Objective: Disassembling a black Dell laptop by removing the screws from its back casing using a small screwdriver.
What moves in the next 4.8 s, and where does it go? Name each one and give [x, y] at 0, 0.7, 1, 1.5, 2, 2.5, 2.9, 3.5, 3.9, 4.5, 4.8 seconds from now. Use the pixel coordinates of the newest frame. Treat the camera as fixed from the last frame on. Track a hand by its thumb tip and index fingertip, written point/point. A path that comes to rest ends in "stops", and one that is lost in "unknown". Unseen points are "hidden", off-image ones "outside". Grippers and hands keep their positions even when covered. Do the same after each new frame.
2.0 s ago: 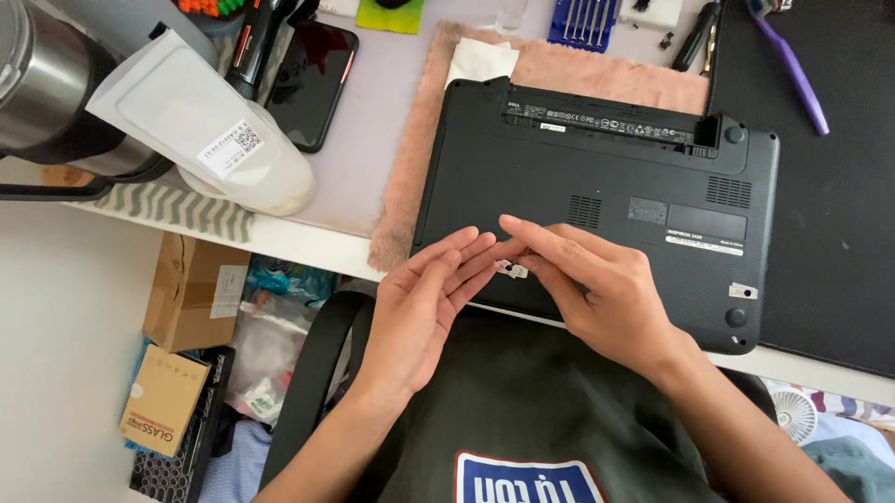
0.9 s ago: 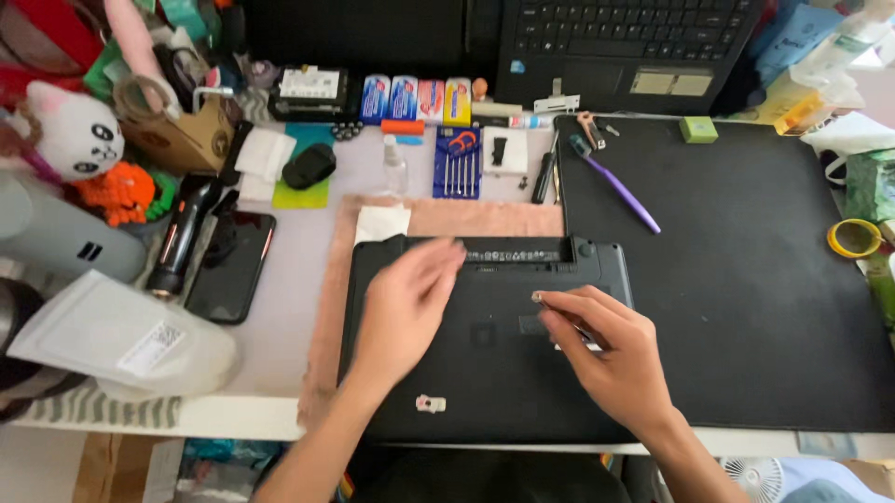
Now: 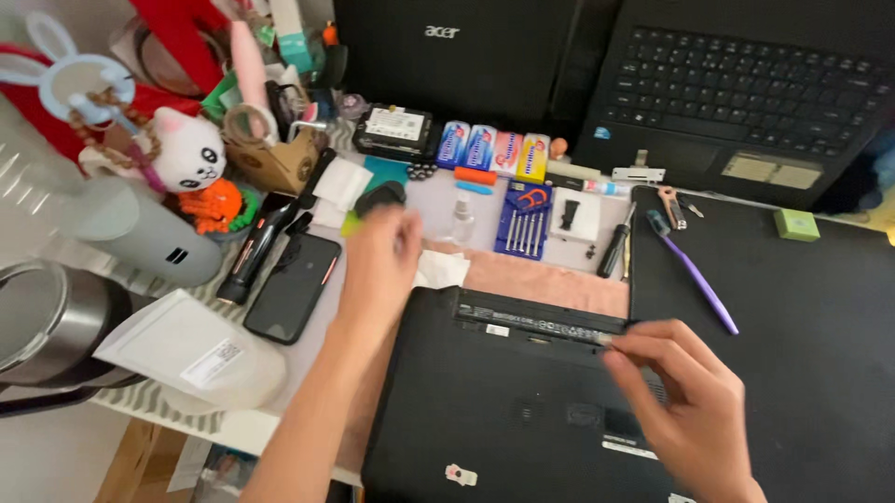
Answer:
small silver precision screwdriver: [615, 349] [589, 374] [576, 374] [581, 377] [592, 382] [591, 389] [581, 406] outside outside [527, 491] [534, 486]
small black round magnet: hidden hidden hidden hidden hidden hidden hidden [356, 499] outside [449, 490] [449, 490]
left hand: [414, 232]/[423, 231] [437, 174]/[421, 170] [439, 169]/[425, 171] [447, 169]/[428, 173] [428, 170]/[427, 168] [438, 164]/[429, 167] [419, 309]/[417, 300] outside/[360, 490] outside/[376, 495] [452, 499]/[448, 484] [452, 496]/[452, 483]
right hand: [611, 360]/[609, 356] [585, 381]/[579, 374] [569, 377]/[566, 373] [583, 383]/[574, 375] [591, 386]/[586, 379] [591, 398]/[587, 389] [577, 415]/[578, 410] outside outside [519, 494]/[524, 492] [526, 486]/[533, 484]

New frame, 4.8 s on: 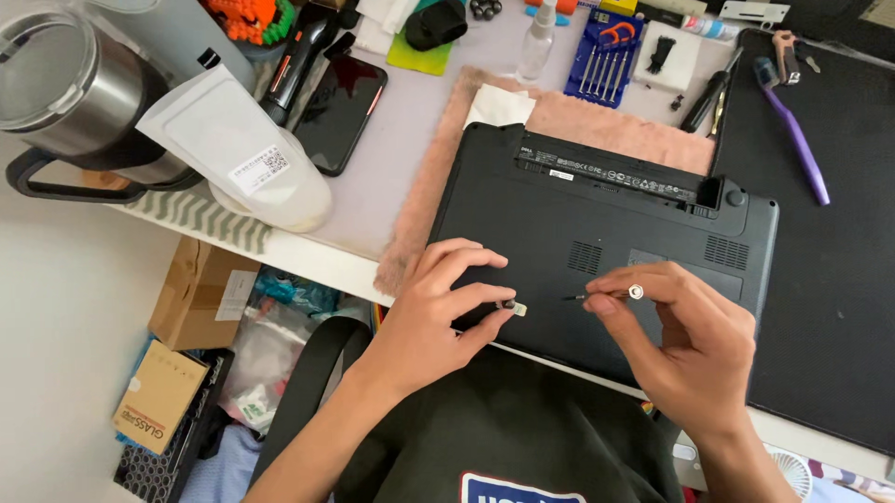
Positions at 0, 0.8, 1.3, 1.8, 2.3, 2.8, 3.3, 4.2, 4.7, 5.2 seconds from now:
small silver precision screwdriver: [607, 295] [542, 297] [525, 304] [527, 304] [509, 307] [503, 306] [503, 300] [509, 298] [656, 235] [891, 212]
small black round magnet: [506, 303] [479, 274] [488, 279] [498, 285] [507, 290] [490, 371] [503, 369] [528, 359] [821, 271] outside
left hand: [509, 309]/[510, 297] [492, 307]/[494, 295] [499, 306]/[503, 298] [500, 304]/[504, 293] [499, 308]/[505, 294] [497, 312]/[503, 299] [497, 313]/[507, 294] [497, 308]/[511, 293] [576, 262]/[589, 249] [685, 94]/[686, 79]
right hand: [597, 295]/[606, 293] [540, 300]/[535, 294] [526, 316]/[514, 296] [536, 308]/[516, 295] [528, 312]/[518, 293] [521, 307]/[500, 292] [523, 298]/[493, 277] [539, 298]/[501, 275] [659, 242]/[676, 188] outside

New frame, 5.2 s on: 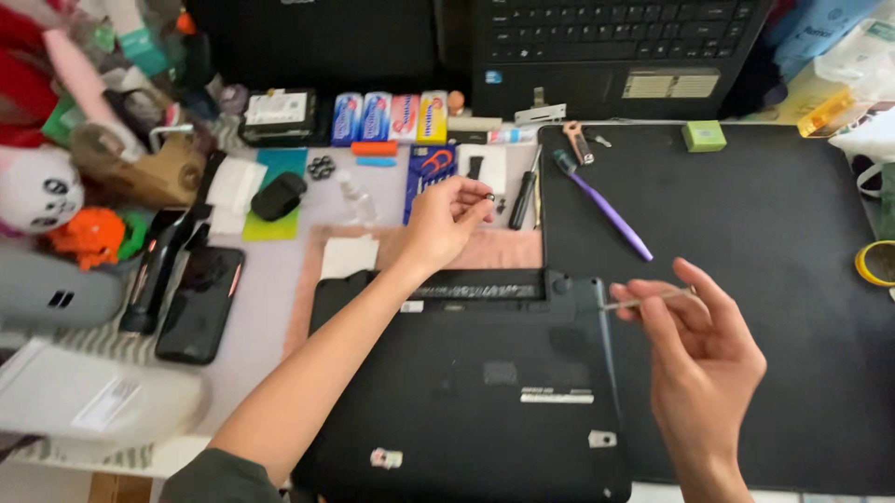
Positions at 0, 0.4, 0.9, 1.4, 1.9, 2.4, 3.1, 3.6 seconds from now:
small silver precision screwdriver: [647, 299] [661, 298] [596, 273] [604, 288] [569, 291] [574, 292] [640, 324] [641, 297]
small black round magnet: [491, 198] [472, 161] [425, 155] [351, 188] [274, 224] [198, 211] stops
left hand: [489, 211]/[488, 197] [461, 206]/[464, 194] [476, 187]/[478, 180] [427, 217]/[430, 209] [361, 257]/[360, 250] [308, 235]/[299, 217] [305, 375]/[306, 357] [315, 389]/[308, 371]
right hand: [651, 302]/[676, 265] [670, 297]/[693, 272] [601, 267]/[617, 237] [608, 273]/[627, 245] [574, 280]/[589, 246] [564, 295]/[578, 256] [639, 340]/[635, 322] [647, 308]/[643, 295]

